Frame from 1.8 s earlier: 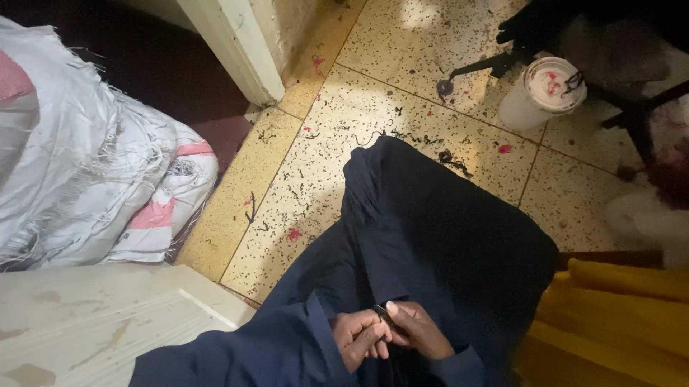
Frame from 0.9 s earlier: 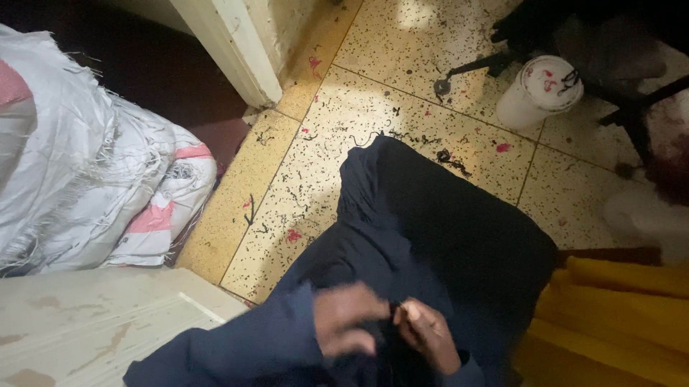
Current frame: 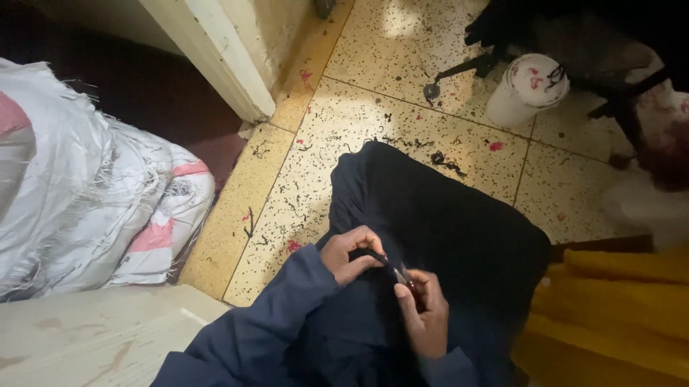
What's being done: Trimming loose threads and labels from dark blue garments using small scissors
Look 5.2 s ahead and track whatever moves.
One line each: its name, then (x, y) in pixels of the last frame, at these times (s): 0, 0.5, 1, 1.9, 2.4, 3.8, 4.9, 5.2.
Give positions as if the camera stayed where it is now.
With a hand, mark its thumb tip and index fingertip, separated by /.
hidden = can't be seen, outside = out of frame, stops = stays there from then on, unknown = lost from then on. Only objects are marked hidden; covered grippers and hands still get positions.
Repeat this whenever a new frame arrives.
small thread scissors: (405, 282) (393, 271) (392, 270) (372, 287) (433, 282) (395, 287) (400, 294) (421, 297)
dark blue garment: (368, 290) (365, 293) (363, 293) (323, 286) (336, 274) (362, 296) (361, 295) (333, 273)
left hand: (382, 260)/(378, 254) (379, 262)/(378, 259) (375, 262)/(374, 259) (277, 248)/(276, 262) (227, 219)/(234, 213) (393, 263)/(393, 265) (383, 248)/(384, 253) (243, 208)/(248, 211)
right hand: (398, 287)/(404, 276) (390, 281)/(390, 276) (391, 280)/(389, 278) (357, 285)/(361, 267) (420, 279)/(412, 281) (392, 289)/(393, 300) (391, 295)/(392, 293) (412, 297)/(410, 297)

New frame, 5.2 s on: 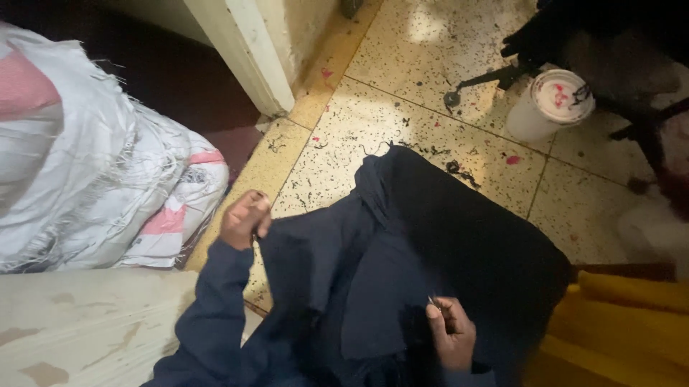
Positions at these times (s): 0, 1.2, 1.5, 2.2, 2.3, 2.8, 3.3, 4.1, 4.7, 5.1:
small thread scissors: (439, 307) (440, 304) (455, 316) (457, 327) (450, 330) (415, 318) (412, 314) (409, 311) (415, 314) (456, 312)
dark blue garment: (350, 274) (379, 291) (397, 307) (399, 313) (398, 313) (393, 307) (391, 306) (391, 307) (391, 308) (355, 278)
left hand: (268, 203)/(272, 206) (439, 262)/(433, 253) (437, 300)/(437, 298) (430, 305)/(424, 310) (427, 298)/(421, 306) (419, 291)/(413, 300) (417, 290)/(412, 301) (416, 289)/(410, 299) (411, 282)/(407, 295) (274, 209)/(279, 214)
right hand: (430, 306)/(427, 306) (436, 305)/(435, 301) (443, 307)/(454, 289) (448, 324)/(443, 324) (440, 325)/(430, 327) (414, 316)/(412, 331) (406, 310)/(399, 326) (406, 309)/(401, 325) (412, 311)/(407, 326) (457, 310)/(441, 307)

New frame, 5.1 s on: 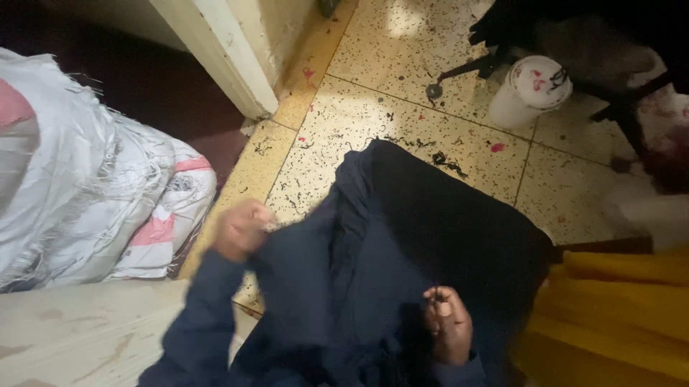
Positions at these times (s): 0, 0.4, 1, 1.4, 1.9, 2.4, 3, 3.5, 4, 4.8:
small thread scissors: (438, 300) (428, 277) (408, 272) (329, 210) (336, 209) (419, 241) (430, 295) (431, 310) (399, 306) (420, 307)
dark blue garment: (339, 274) (360, 278) (351, 274) (334, 271) (327, 271) (362, 267) (378, 301) (383, 303) (368, 301) (365, 286)
left hand: (255, 210)/(260, 215) (328, 212)/(326, 205) (311, 199)/(310, 208) (313, 196)/(311, 202) (295, 192)/(291, 190) (386, 221)/(383, 213) (402, 282)/(400, 273) (409, 304)/(406, 302) (391, 282)/(387, 284) (369, 260)/(366, 264)
right hand: (438, 297)/(424, 296) (418, 278)/(415, 274) (399, 276)/(396, 271) (326, 223)/(335, 216) (336, 220)/(343, 217) (393, 241)/(399, 239) (406, 291)/(413, 270) (415, 298)/(411, 295) (399, 305)/(396, 319) (413, 302)/(407, 313)

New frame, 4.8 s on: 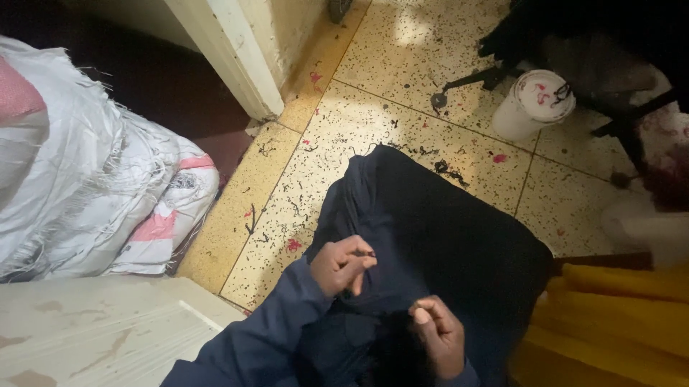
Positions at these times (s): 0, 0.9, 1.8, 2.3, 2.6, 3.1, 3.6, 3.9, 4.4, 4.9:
small thread scissors: (423, 312) (397, 296) (436, 301) (424, 314) (401, 310) (389, 313) (382, 312) (393, 311) (383, 309) (381, 308)
dark blue garment: (371, 288) (330, 288) (370, 296) (373, 302) (367, 300) (359, 300) stops
left hand: (376, 263)/(372, 267) (272, 224)/(281, 228) (411, 282)/(419, 274) (391, 307)/(389, 305) (383, 276)/(379, 285) (379, 270)/(378, 276) (376, 273)/(374, 280) (370, 283)/(372, 280) (370, 304)/(368, 285) (368, 304)/(366, 285)
right hand: (417, 307)/(410, 317) (386, 296)/(388, 290) (420, 287)/(415, 287) (408, 305)/(405, 309) (403, 311)/(399, 317) (386, 318)/(387, 323) (380, 313)/(383, 324) (392, 313)/(390, 323) (380, 314)/(382, 320) (382, 312)/(383, 322)

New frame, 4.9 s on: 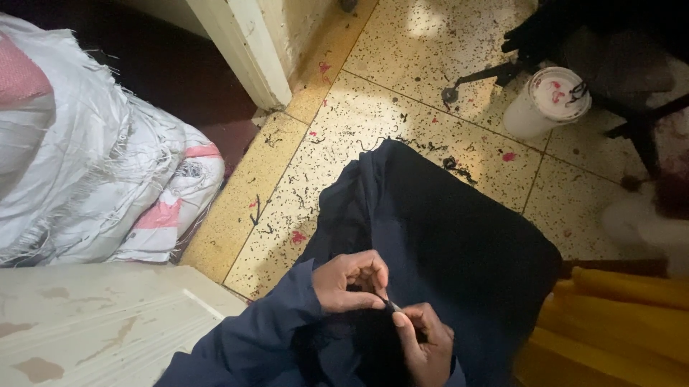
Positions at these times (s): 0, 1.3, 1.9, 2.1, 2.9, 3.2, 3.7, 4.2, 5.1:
small thread scissors: (395, 310) (439, 308) (420, 307) (418, 304) (413, 307) (458, 319) (447, 307) (409, 301) (390, 262)
dark blue garment: (371, 301) (390, 304) (394, 308) (391, 306) (388, 305) (375, 285) (383, 294) (377, 285) (361, 281)
left hand: (384, 306)/(382, 286) (420, 281)/(422, 282) (420, 296)/(421, 294) (417, 298)/(418, 296) (410, 300)/(413, 301) (351, 260)/(346, 266) (390, 267)/(396, 254) (377, 239)/(389, 235) (351, 223)/(351, 225)
right hand: (396, 314)/(397, 324) (436, 312)/(432, 310) (422, 311)/(415, 314) (418, 309)/(414, 315) (415, 312)/(411, 319) (455, 316)/(445, 314) (442, 305)/(433, 304) (397, 300)/(397, 296) (389, 276)/(400, 264)

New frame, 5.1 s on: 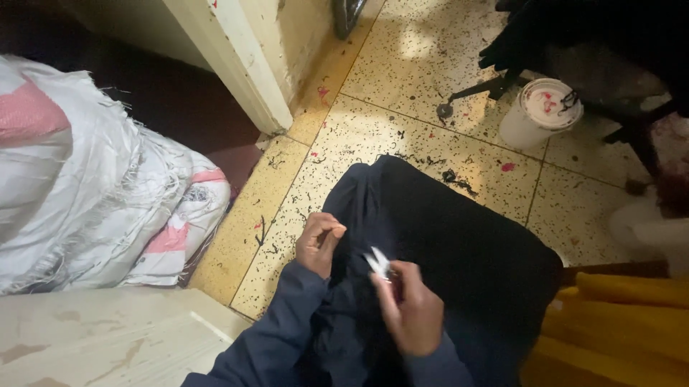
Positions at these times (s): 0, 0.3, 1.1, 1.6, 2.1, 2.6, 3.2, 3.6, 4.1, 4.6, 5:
small thread scissors: (380, 266) (354, 245) (428, 272) (456, 312) (448, 328) (426, 311) (425, 310) (425, 313) (426, 314) (432, 325) (467, 323)
dark blue garment: (353, 285) (346, 283) (370, 292) (392, 313) (399, 315) (395, 311) (393, 310) (393, 311) (392, 310) (389, 311) (341, 286)
left hand: (341, 229)/(342, 231) (338, 228)/(342, 228) (368, 243)/(376, 237) (425, 314)/(428, 312) (428, 301)/(426, 301) (423, 305)/(427, 302) (419, 307)/(425, 305) (418, 308)/(422, 307) (417, 310)/(423, 308) (410, 307)/(417, 303) (252, 213)/(249, 224)
right hand: (380, 279)/(390, 266) (352, 257)/(362, 258) (417, 271)/(415, 270) (440, 307)/(433, 315) (448, 325)/(434, 327) (427, 315)/(422, 320) (425, 315)/(422, 322) (423, 318)/(419, 323) (427, 319)/(422, 329) (424, 328)/(421, 326) (459, 320)/(453, 317)

